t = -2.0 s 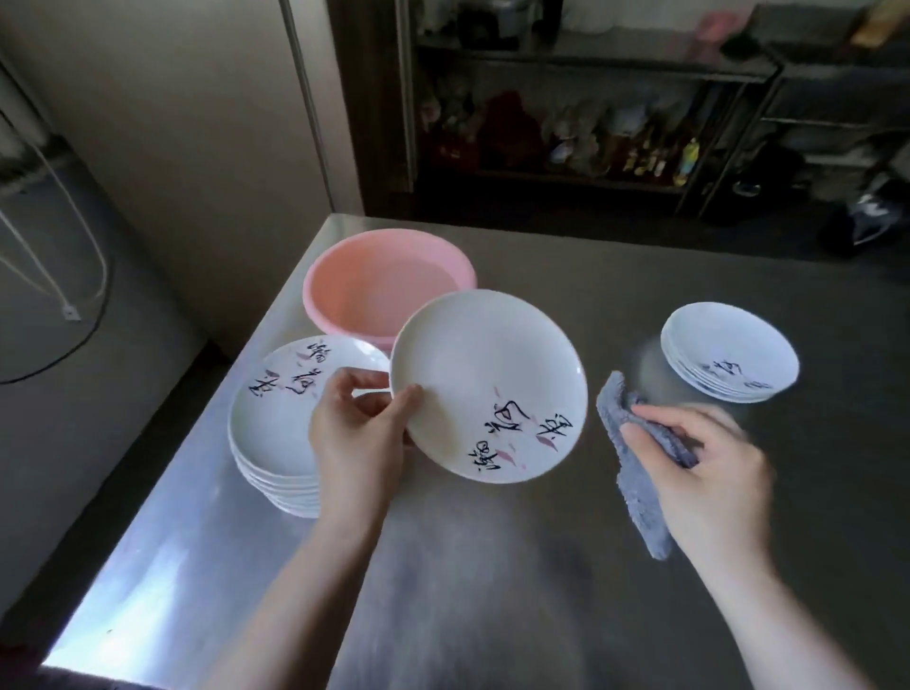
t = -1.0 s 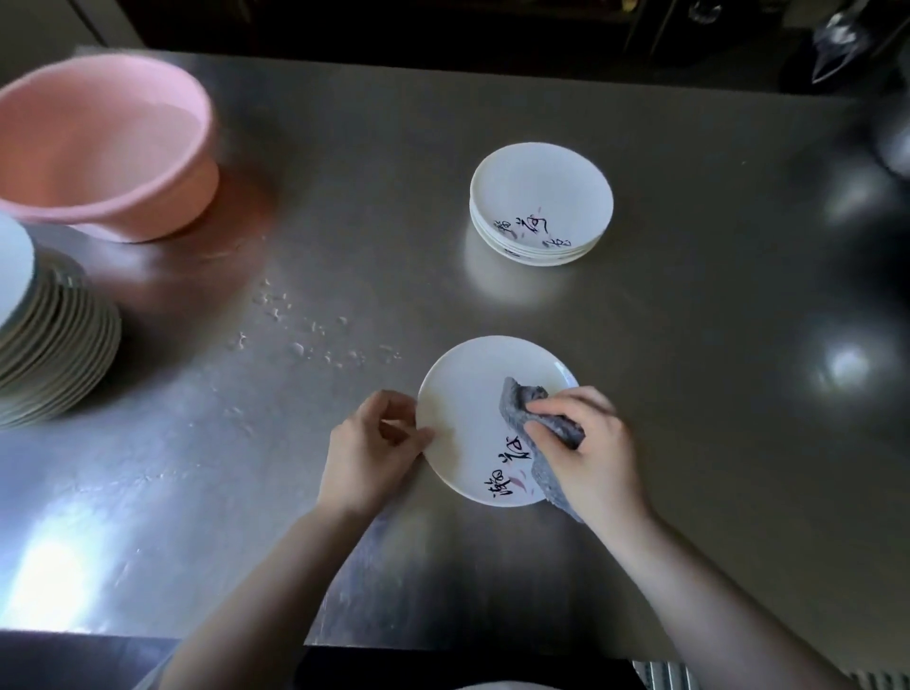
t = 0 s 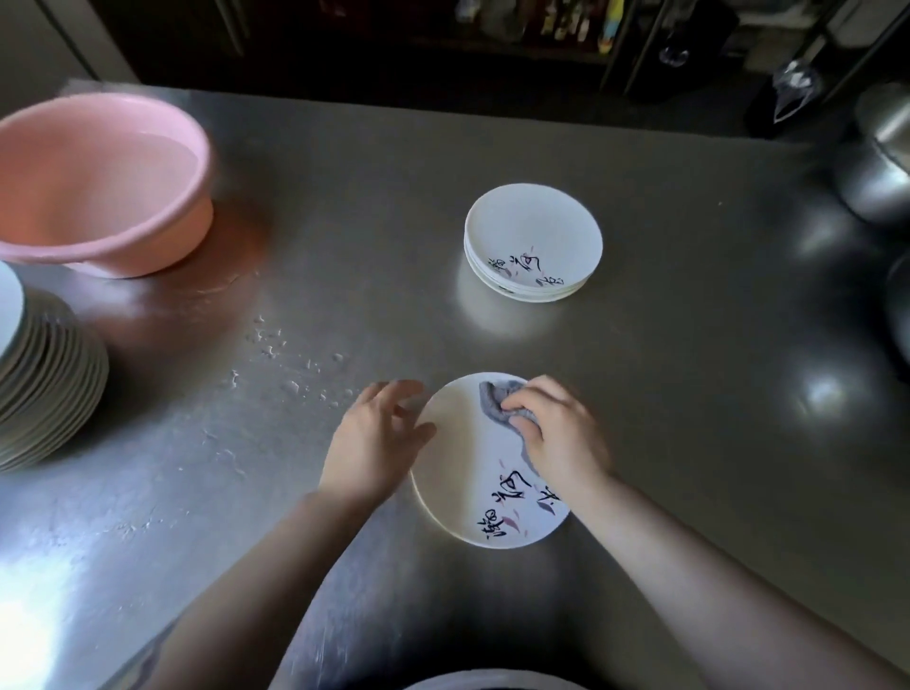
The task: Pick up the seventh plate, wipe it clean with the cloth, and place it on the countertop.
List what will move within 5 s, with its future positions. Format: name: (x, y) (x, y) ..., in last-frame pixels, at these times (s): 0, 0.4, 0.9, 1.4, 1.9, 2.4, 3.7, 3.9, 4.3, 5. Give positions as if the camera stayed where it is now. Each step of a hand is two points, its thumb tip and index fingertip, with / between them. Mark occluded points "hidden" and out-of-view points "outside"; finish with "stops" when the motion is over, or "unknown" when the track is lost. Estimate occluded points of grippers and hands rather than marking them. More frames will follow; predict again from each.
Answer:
white plate with black calligraphy: (495, 460) (494, 458) (504, 452) (512, 447) (508, 445) (505, 443) (503, 435) (503, 436) (507, 439) (507, 430)
grey-blue cloth: (506, 405) (475, 393) (501, 384) (509, 383) (497, 384) (486, 384) (549, 428) (515, 491) (594, 488) (595, 501)
left hand: (431, 431)/(426, 394) (432, 407)/(439, 399) (431, 428)/(429, 416) (428, 435)/(422, 432) (450, 411)/(433, 411) (453, 390)/(440, 392) (426, 421)/(419, 430) (425, 424)/(420, 435) (443, 454)/(445, 446) (496, 492)/(492, 487)
right hand: (521, 418)/(506, 408) (488, 409)/(479, 402) (508, 393)/(506, 388) (524, 393)/(517, 389) (508, 395)/(501, 392) (492, 395)/(489, 385) (562, 431)/(550, 425) (519, 492)/(511, 484) (582, 474)/(579, 461) (586, 478)/(585, 469)

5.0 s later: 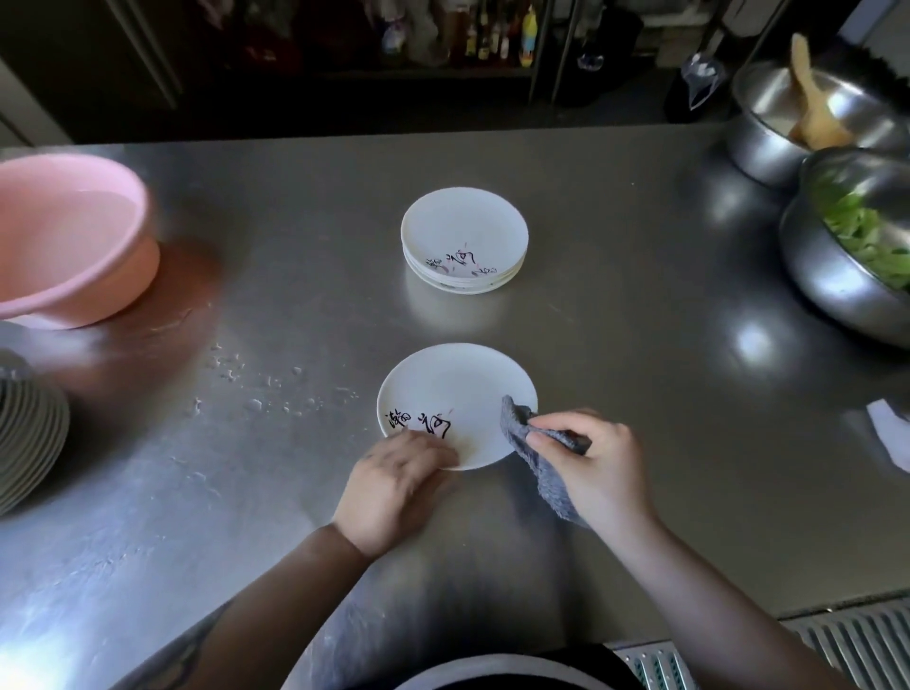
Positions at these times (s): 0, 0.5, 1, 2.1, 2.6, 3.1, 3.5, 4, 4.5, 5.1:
white plate with black calligraphy: (456, 405) (432, 333) (414, 299) (413, 247) (412, 245) (409, 153) (417, 121) (390, 76) (388, 141) (386, 179)
grey-blue cloth: (542, 454) (501, 313) (447, 284) (386, 164) (334, 120) (502, 224) (380, 179) (365, 166) (540, 118) (475, 112)
left hand: (453, 462)/(451, 460) (358, 313)/(374, 323) (311, 284)/(352, 279) (311, 188)/(344, 203) (328, 183)/(350, 190) (299, 149)/(325, 139) (314, 119)/(348, 123) (268, 94)/(323, 105) (248, 142)/(287, 110) (270, 164)/(296, 167)
right hand: (533, 436)/(527, 426) (498, 302)/(493, 269) (474, 300)/(445, 273) (405, 144)/(370, 133) (376, 131)/(344, 116) (507, 195)/(506, 164) (394, 170)/(375, 153) (399, 182)/(373, 164) (535, 54)/(524, 19) (474, 90)/(461, 58)

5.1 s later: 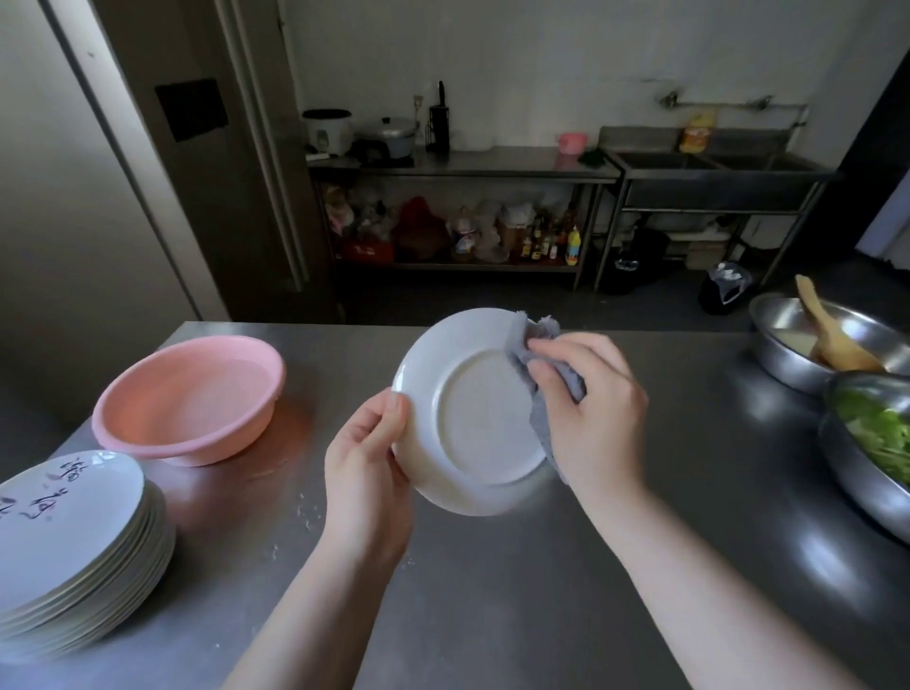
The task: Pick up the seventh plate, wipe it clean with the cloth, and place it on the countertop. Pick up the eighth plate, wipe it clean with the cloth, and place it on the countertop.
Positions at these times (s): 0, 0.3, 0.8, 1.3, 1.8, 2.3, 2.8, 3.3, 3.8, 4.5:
white plate with black calligraphy: (479, 411) (490, 432) (487, 429) (468, 402) (484, 406) (518, 376) (515, 411) (515, 421) (517, 418) (520, 414)
grey-blue cloth: (542, 374) (529, 367) (470, 371) (555, 381) (457, 444) (616, 478) (619, 483) (606, 492) (600, 497) (311, 563)
left hand: (408, 398)/(423, 399) (440, 398)/(449, 397) (429, 393)/(447, 396) (387, 384)/(408, 372) (408, 393)/(460, 404) (504, 348)/(508, 353) (530, 401)/(526, 409) (536, 462)/(541, 455) (522, 466)/(525, 448) (49, 660)/(41, 632)
right hand: (541, 362)/(534, 345) (527, 353)/(518, 339) (478, 374)/(463, 362) (553, 357)/(541, 345) (463, 451)/(451, 437) (619, 452)/(617, 436) (619, 462)/(619, 446) (607, 472)/(608, 455) (599, 474)/(598, 457) (297, 554)/(285, 546)

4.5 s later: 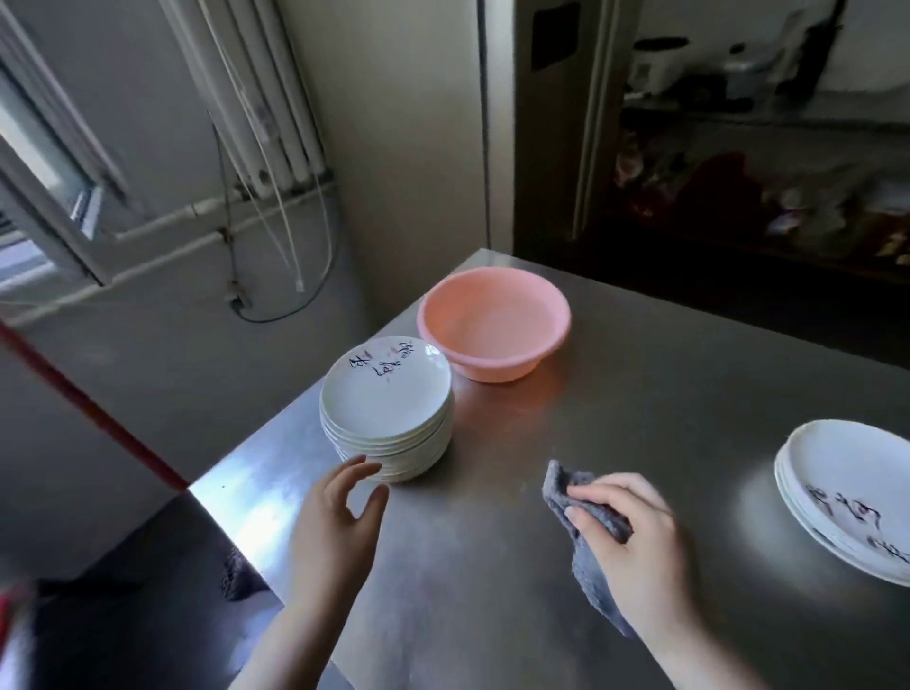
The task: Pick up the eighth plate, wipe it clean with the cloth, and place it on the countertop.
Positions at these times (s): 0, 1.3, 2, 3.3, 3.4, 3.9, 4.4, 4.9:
white plate with black calligraphy: (387, 387) (400, 398) (643, 574) outside outside outside outside outside
grey-blue cloth: (587, 536) (430, 444) (777, 667) outside outside (788, 667) (796, 674) (783, 660)
left hand: (380, 487)/(381, 465) (318, 382)/(315, 383) (554, 526)/(547, 526) (693, 657)/(714, 634) (693, 660)/(719, 645) (744, 644)/(758, 634) (740, 650)/(737, 629) (722, 644)/(715, 633)
right hand: (571, 517)/(569, 506) (433, 423)/(424, 412) (782, 628)/(787, 616) outside outside (795, 681)/(786, 669) outside/(799, 679) (805, 687)/(791, 675)

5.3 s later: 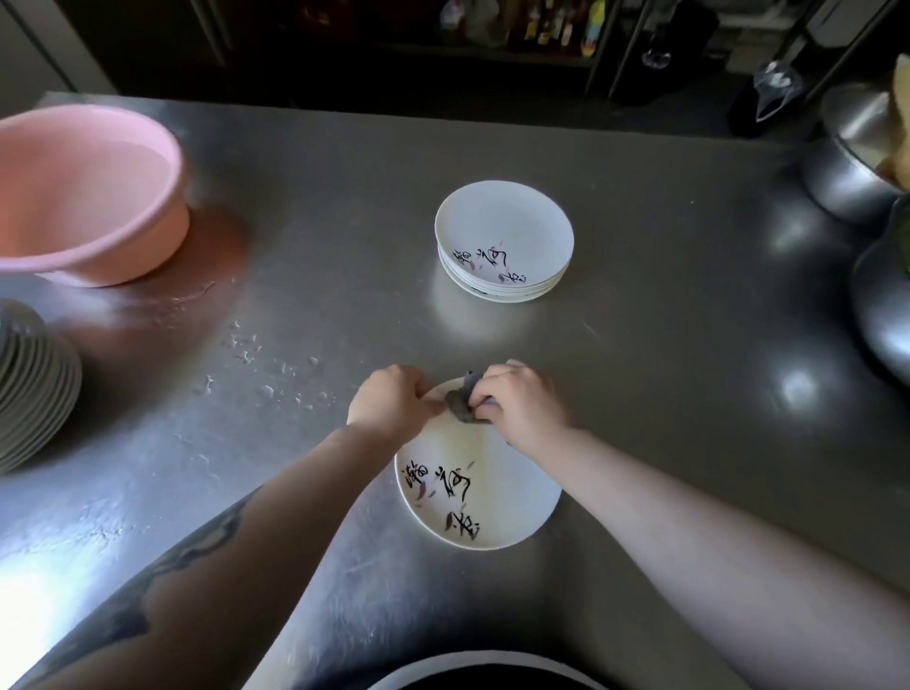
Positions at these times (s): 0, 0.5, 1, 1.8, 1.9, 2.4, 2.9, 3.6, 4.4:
white plate with black calligraphy: (478, 462) (479, 454) (486, 451) (491, 440) (490, 440) (488, 449) (489, 453) (492, 435) (508, 241)
grey-blue cloth: (464, 400) (491, 393) (506, 395) (491, 385) (509, 392) (473, 524) (559, 500) (573, 496) (562, 222)
left hand: (441, 403)/(420, 407) (415, 419)/(399, 423) (415, 428)/(398, 452) (424, 410)/(409, 416) (416, 418)/(405, 424) (411, 435)/(400, 447) (449, 508)/(450, 497) (469, 492)/(467, 489) (389, 207)/(424, 214)
right hand: (475, 407)/(469, 402) (505, 400)/(494, 400) (519, 399)/(508, 398) (504, 391)/(493, 388) (528, 395)/(516, 393) (460, 512)/(453, 504) (539, 478)/(541, 471) (556, 466)/(559, 460) (566, 225)/(567, 174)

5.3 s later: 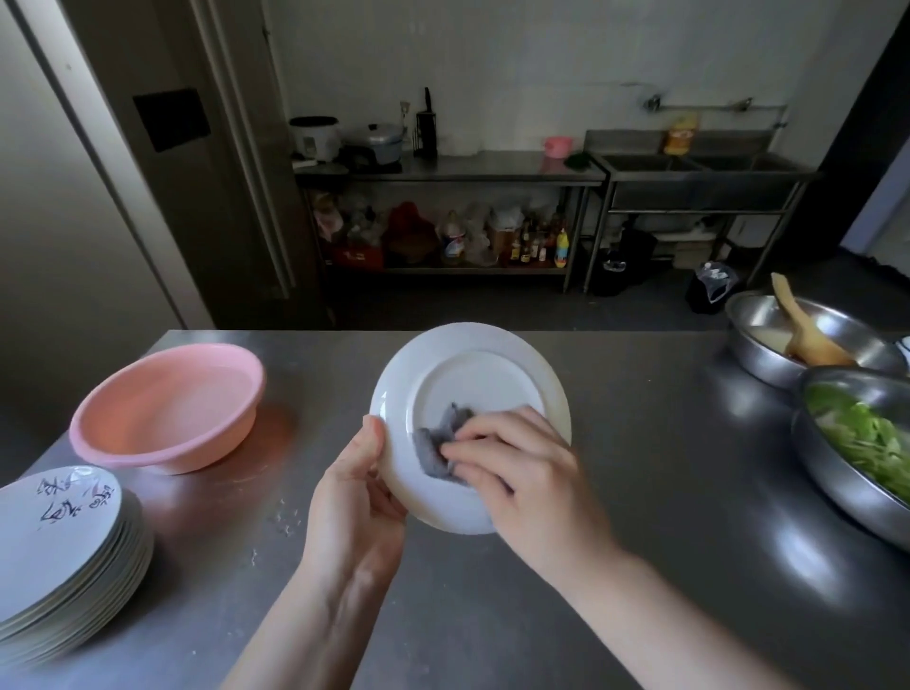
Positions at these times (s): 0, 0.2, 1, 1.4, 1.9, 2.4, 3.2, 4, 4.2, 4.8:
white plate with black calligraphy: (471, 427) (478, 438) (479, 461) (474, 453) (469, 432) (469, 414) (481, 449) (475, 417) (483, 420) (478, 381)
grey-blue cloth: (442, 444) (512, 385) (478, 375) (490, 373) (551, 411) (467, 473) (430, 372) (452, 461) (433, 447) (590, 468)
left hand: (383, 413)/(415, 416) (400, 420)/(428, 417) (406, 419)/(418, 430) (406, 420)/(417, 427) (389, 409)/(413, 405) (397, 404)/(438, 416) (422, 416)/(445, 414) (409, 412)/(446, 418) (417, 413)/(455, 419) (489, 380)/(486, 384)
right hand: (466, 454)/(453, 443) (518, 387)/(509, 374) (480, 363)/(467, 354) (485, 365)/(473, 354) (542, 383)/(533, 370) (471, 472)/(464, 462) (453, 377)/(436, 376) (460, 460)/(449, 454) (444, 457)/(431, 452) (592, 445)/(591, 433)

